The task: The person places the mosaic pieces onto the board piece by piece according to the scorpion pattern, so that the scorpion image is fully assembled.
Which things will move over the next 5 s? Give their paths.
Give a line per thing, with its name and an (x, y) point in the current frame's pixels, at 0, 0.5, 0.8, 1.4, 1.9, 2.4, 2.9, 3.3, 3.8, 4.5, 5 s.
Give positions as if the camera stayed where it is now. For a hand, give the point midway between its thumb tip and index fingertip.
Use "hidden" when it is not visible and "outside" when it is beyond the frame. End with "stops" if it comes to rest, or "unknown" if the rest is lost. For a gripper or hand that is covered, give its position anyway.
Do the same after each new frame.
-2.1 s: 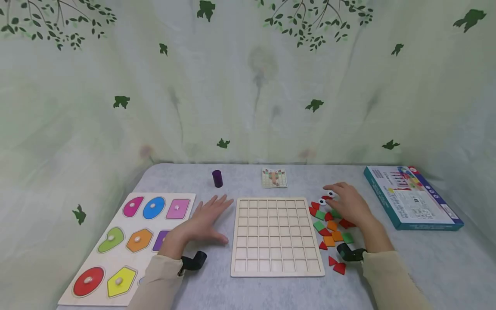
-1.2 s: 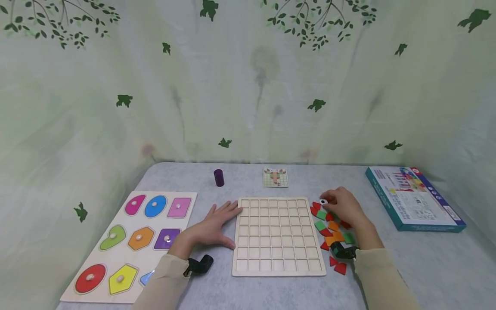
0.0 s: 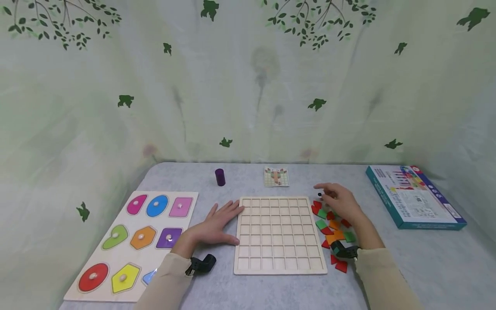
white round eye piece: (320, 195) (303, 191) (288, 191) (273, 199) (268, 200) stops
right hand: (310, 191) (295, 188) (280, 188) (266, 196) (260, 197) (257, 199) (256, 201) (257, 200) (272, 192) (314, 181) (326, 189)

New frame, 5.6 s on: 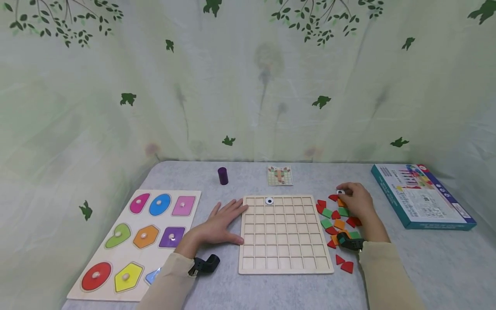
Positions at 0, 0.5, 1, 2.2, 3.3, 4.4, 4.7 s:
white round eye piece: (341, 192) (340, 190) (332, 182) (290, 198) stops
right hand: (331, 191) (330, 189) (322, 179) (281, 197) (279, 200) (296, 192) (310, 190)

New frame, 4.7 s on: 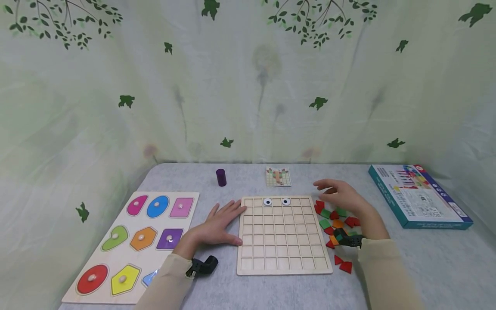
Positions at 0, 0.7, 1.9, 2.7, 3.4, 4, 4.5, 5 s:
red quarter-circle mosaic piece: hidden (330, 198) (320, 190) (297, 202) stops
right hand: (308, 191) (321, 197) (310, 190) (288, 200) (288, 201) (289, 201) (298, 196) (330, 194)

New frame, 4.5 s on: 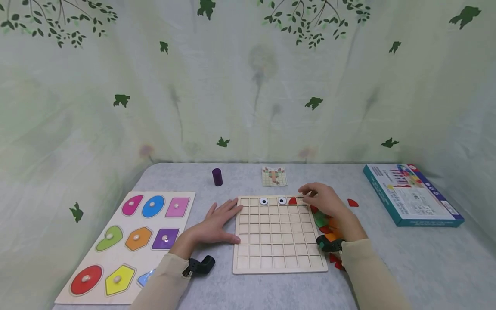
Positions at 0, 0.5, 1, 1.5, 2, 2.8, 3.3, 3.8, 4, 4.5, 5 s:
red quarter-circle mosaic piece: (353, 202) (353, 202) (353, 202) (353, 200) (350, 201) (334, 196) (315, 199) (305, 206) stops
right hand: (294, 195) (326, 193) (341, 202) (341, 203) (340, 200) (325, 195) (308, 198) (298, 203) (296, 205) stops

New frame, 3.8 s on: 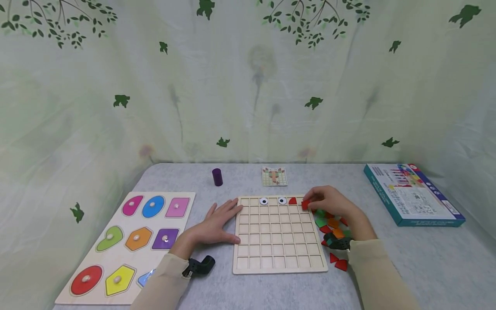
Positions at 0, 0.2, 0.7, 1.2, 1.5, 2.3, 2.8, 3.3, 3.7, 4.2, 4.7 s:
right hand: (298, 203) (296, 205) (295, 207) (294, 205) (297, 201) (306, 204) (307, 209) stops

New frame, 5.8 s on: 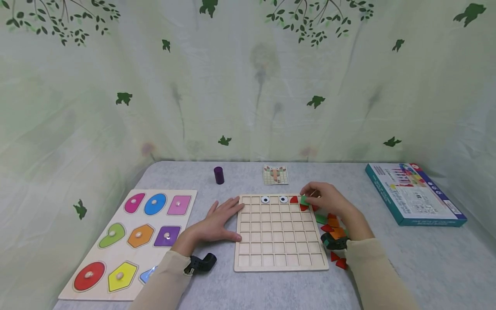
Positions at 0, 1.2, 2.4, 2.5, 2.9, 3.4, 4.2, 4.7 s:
green square mosaic piece: (305, 201) (294, 207) stops
right hand: (295, 197) (285, 205) (288, 203) (290, 201) (302, 196) (311, 198) (311, 203) (308, 198)

